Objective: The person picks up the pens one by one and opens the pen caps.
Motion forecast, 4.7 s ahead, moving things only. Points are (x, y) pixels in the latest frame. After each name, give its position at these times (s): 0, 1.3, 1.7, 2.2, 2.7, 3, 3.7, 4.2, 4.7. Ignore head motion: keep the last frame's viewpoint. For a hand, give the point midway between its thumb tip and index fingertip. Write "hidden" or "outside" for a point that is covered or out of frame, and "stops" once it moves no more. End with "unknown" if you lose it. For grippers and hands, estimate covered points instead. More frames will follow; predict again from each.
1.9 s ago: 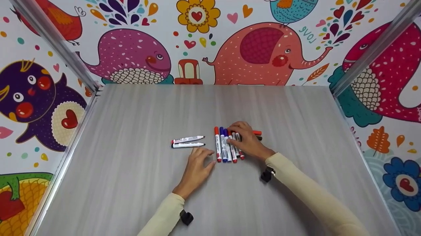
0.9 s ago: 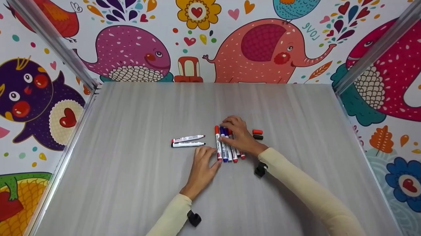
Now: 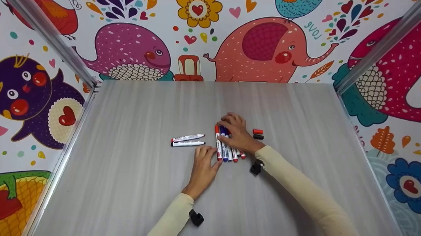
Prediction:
white marker with red end: (218, 145) (224, 148) (228, 156) (230, 165) (228, 167) (224, 165) (223, 160) stops
red marker cap: (217, 129) (222, 130) (228, 134) (229, 142) (230, 145) (231, 146) (237, 154) (238, 160) (238, 161)
left hand: (220, 158) (222, 159) (228, 164) (233, 170) (231, 167) stops
right hand: (217, 134) (221, 134) (227, 139) (227, 147) (226, 149) (227, 151) (231, 160) (231, 166) (230, 168)

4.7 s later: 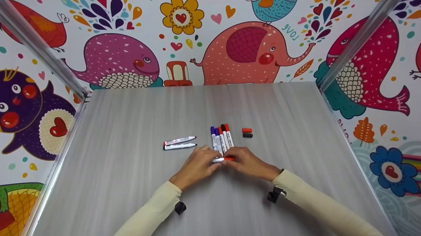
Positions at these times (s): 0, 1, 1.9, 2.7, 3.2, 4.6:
white marker with red end: (216, 160) (217, 162) (218, 161) (204, 158) (196, 157) (185, 157)
red marker cap: (229, 159) (228, 161) (228, 160) (236, 152) (242, 148) (248, 142)
left hand: (223, 165) (225, 167) (226, 166) (212, 161) (201, 162) (187, 160)
right hand: (221, 166) (222, 166) (223, 165) (233, 157) (239, 154) (247, 146)

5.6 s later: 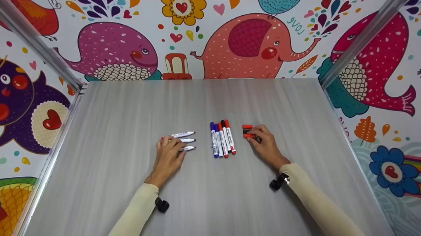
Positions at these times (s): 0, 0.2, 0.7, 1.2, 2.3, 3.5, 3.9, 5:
left hand: (186, 151) (187, 151) (187, 152) (187, 151) (190, 149) (215, 158) stops
right hand: (247, 140) (247, 140) (247, 139) (247, 140) (247, 138) (221, 135) (216, 133) (211, 132)

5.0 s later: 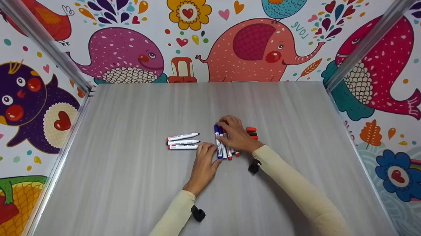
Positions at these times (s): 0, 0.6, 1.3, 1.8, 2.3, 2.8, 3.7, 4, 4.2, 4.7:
white marker with blue end: (218, 144) (218, 144) (223, 151) (226, 163) (227, 171) (224, 173) (220, 176) (218, 172) (217, 169) (218, 161)
blue marker cap: (216, 128) (215, 129) (221, 132) (223, 140) (225, 146) (226, 151) (227, 154) (231, 153) (232, 153) (234, 156)
left hand: (219, 156) (220, 156) (221, 160) (228, 169) (228, 175) (226, 173) (224, 174) (224, 171) (224, 170) (222, 166)
right hand: (216, 134) (214, 134) (221, 136) (222, 145) (223, 151) (223, 155) (225, 159) (227, 157) (228, 158) (229, 161)

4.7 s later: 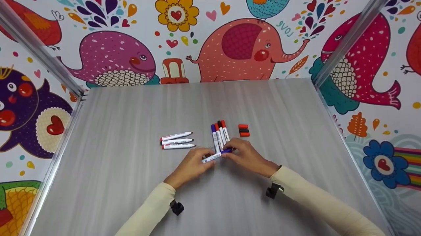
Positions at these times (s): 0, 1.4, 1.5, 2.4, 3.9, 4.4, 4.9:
white marker with blue end: (211, 158) (216, 158) (216, 158) (217, 160) (191, 159) (188, 159) (186, 159)
blue marker cap: (226, 151) (227, 155) (227, 156) (225, 159) (241, 146) (243, 145) (244, 142)
left hand: (215, 163) (219, 161) (219, 162) (221, 165) (194, 162) (190, 162) (189, 162)
right hand: (222, 157) (220, 162) (220, 162) (219, 163) (238, 151) (240, 150) (242, 146)

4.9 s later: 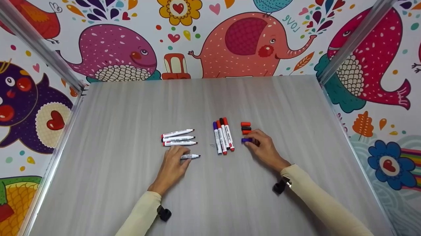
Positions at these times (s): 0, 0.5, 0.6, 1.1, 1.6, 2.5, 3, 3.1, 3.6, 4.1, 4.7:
white marker with blue end: (187, 157) (188, 155) (188, 155) (187, 154) (186, 152) (186, 149) (187, 149) (187, 149) (186, 148) (176, 149) (176, 149)
left hand: (190, 159) (190, 160) (190, 160) (189, 158) (188, 156) (188, 152) (188, 151) (188, 151) (188, 150) (193, 150) (202, 153)
right hand: (244, 144) (247, 141) (247, 141) (247, 140) (247, 140) (247, 140) (247, 140) (247, 140) (246, 139) (244, 137) (233, 137)

